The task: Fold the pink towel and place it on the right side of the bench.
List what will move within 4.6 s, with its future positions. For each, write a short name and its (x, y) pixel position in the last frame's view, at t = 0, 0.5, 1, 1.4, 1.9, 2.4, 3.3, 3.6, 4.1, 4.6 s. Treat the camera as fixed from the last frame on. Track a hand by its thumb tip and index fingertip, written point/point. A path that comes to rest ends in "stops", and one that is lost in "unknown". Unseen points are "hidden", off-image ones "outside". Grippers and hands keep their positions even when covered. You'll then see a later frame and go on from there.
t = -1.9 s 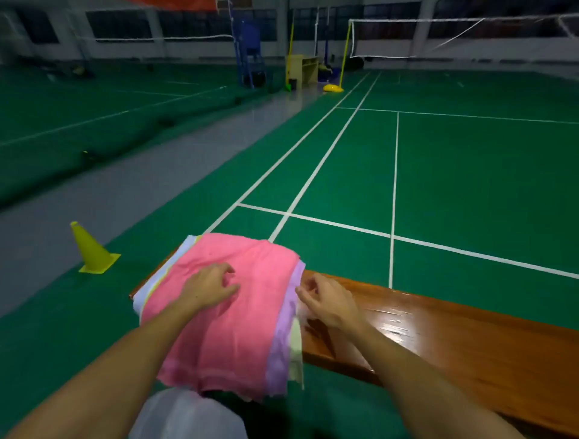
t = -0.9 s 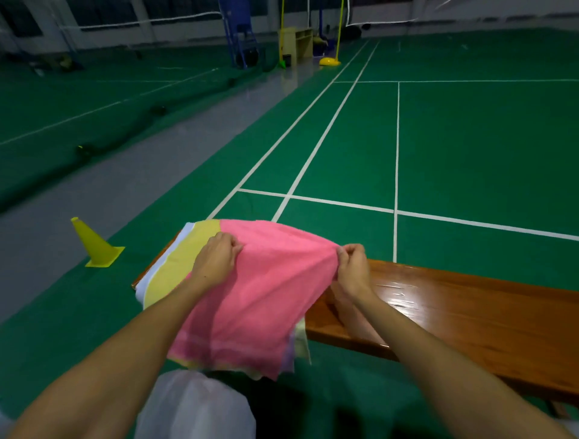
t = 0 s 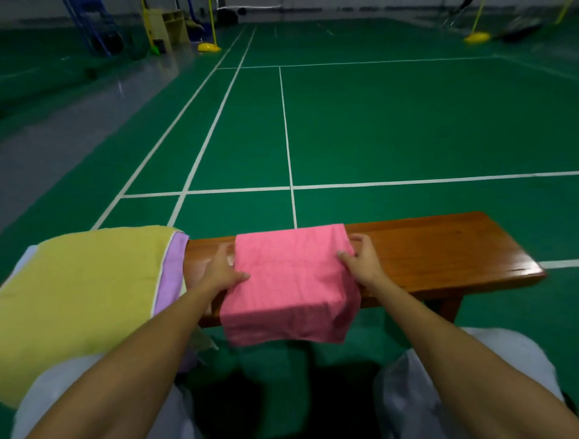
pink towel: (291, 282) (287, 281) (303, 265) (300, 276) (298, 277) (290, 260) (284, 277) (289, 281) (276, 285) (263, 285)
left hand: (247, 278)/(234, 251) (239, 238)/(246, 224) (211, 192)/(217, 188) (210, 207)/(209, 196) (185, 194)/(187, 187) (196, 174)/(199, 174) (242, 228)/(239, 226) (277, 251)/(278, 250) (295, 277)/(297, 260) (266, 244)/(264, 242)
right hand: (340, 256)/(349, 242) (356, 219)/(356, 198) (379, 186)/(379, 150) (385, 172)/(387, 146) (380, 194)/(405, 200) (364, 170)/(393, 184) (334, 245)/(349, 252) (328, 268)/(335, 267) (292, 276)/(288, 260) (312, 284)/(314, 282)

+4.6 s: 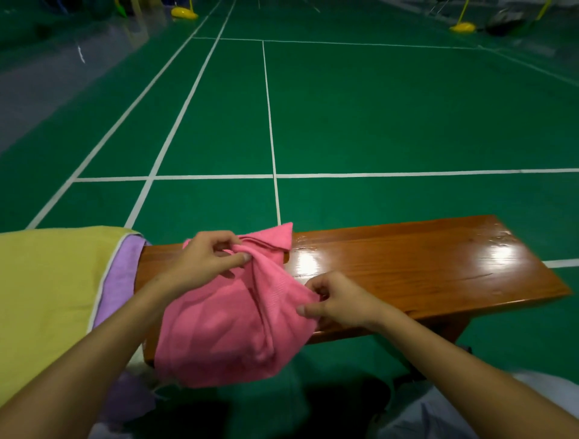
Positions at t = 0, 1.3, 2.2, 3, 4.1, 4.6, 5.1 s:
pink towel: (240, 312) (238, 263) (280, 271) (276, 297) (262, 273) (267, 303) (258, 305)
left hand: (245, 258)/(243, 256) (227, 196)/(195, 189) (213, 140)/(206, 149) (232, 227)/(227, 226) (236, 307)/(232, 303) (237, 278)/(232, 281) (229, 301)/(239, 287)
right hand: (304, 312)/(306, 309) (293, 197)/(287, 189) (311, 140)/(309, 150) (296, 221)/(297, 220) (290, 308)/(298, 303) (287, 270)/(291, 283) (280, 296)/(278, 288)

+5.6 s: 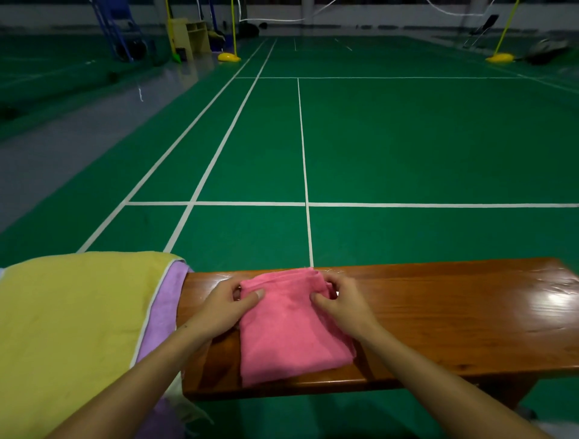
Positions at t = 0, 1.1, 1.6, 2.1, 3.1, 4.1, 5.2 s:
pink towel: (291, 326) (302, 314) (298, 305) (296, 313) (296, 336) (471, 298) (572, 297)
left hand: (263, 291)/(263, 285) (272, 359)/(270, 324) (264, 310)/(263, 303) (262, 296)/(250, 306) (282, 310)/(266, 307) (450, 262)/(445, 253) (465, 268)/(451, 260)
right hand: (312, 296)/(310, 286) (332, 367)/(331, 325) (333, 317)/(334, 310) (322, 294)/(333, 293) (297, 326)/(304, 295) (501, 302)/(491, 294) (501, 267)/(496, 260)

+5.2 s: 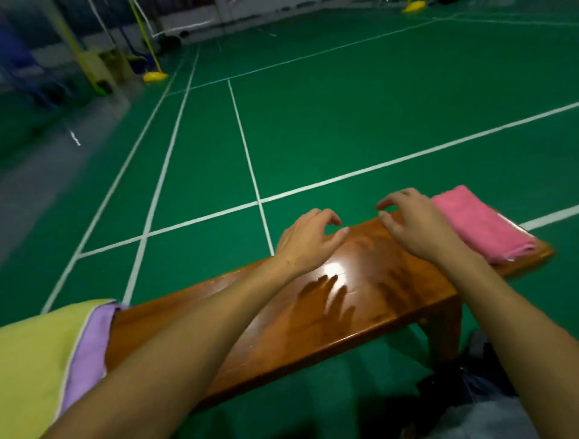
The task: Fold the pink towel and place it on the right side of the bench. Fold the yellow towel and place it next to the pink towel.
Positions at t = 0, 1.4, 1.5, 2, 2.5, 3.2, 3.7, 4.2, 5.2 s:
yellow towel: (36, 367) outside outside (131, 381) (114, 389) (25, 297) outside outside (178, 360)
left hand: (346, 229)/(338, 224) (12, 372)/(12, 380) (41, 369)/(42, 369) (182, 345)/(179, 318) (160, 315)/(163, 302) (73, 238)/(56, 226) (34, 254)/(21, 253) (25, 256)/(7, 250) (156, 299)/(145, 286)
right hand: (381, 217)/(379, 211) (42, 339)/(57, 341) (92, 312)/(104, 315) (259, 274)/(264, 264) (264, 278)/(255, 276) (236, 172)/(235, 144) (256, 190)/(265, 184) (255, 199)/(264, 185) (280, 286)/(296, 289)

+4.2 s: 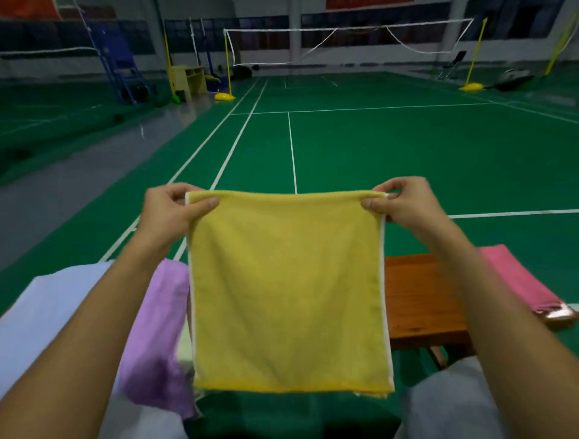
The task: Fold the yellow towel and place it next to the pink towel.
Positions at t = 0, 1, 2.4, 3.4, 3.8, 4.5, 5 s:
yellow towel: (289, 291) (284, 317) (264, 314) (277, 281) (287, 204) (293, 297) (290, 316)
left hand: (218, 202)/(208, 196) (245, 266)/(238, 254) (285, 279)/(279, 274) (272, 228)/(260, 224) (259, 173)/(252, 164) (263, 214)/(257, 216) (267, 238)/(264, 233)
right hand: (364, 205)/(373, 198) (336, 286)/(350, 291) (315, 288)/(318, 297) (317, 226)/(311, 223) (316, 173)/(317, 170) (306, 214)/(312, 220) (307, 234)/(314, 223)

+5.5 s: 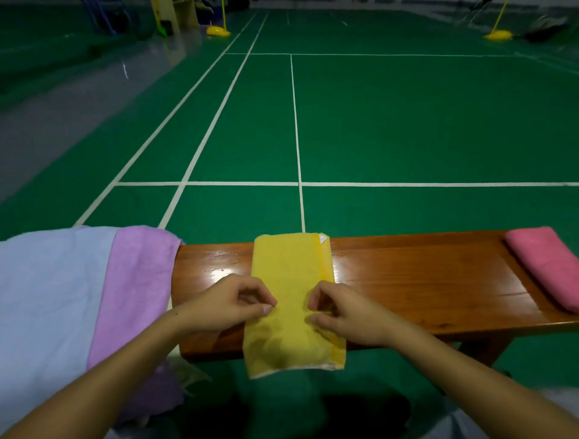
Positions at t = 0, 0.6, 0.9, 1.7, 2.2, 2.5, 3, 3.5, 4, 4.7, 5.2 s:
yellow towel: (292, 303) (289, 286) (288, 277) (290, 287) (288, 281) (288, 281) (284, 282) (287, 279) (288, 269) (285, 284) (295, 283)
left hand: (270, 307)/(274, 302) (269, 334)/(268, 308) (271, 319)/(267, 308) (263, 257)/(261, 268) (258, 251)/(253, 252) (254, 247)/(243, 244) (278, 272)/(267, 243) (263, 322)/(263, 286) (256, 294)/(260, 280) (251, 260)/(246, 273) (278, 272)/(282, 261)
right hand: (310, 317)/(312, 305) (314, 327)/(313, 303) (309, 310)/(313, 299) (316, 275)/(313, 272) (314, 255)/(315, 255) (314, 252)/(333, 254) (298, 278)/(301, 250) (310, 315)/(307, 283) (318, 294)/(314, 270) (315, 266)/(319, 269) (310, 265)/(305, 241)

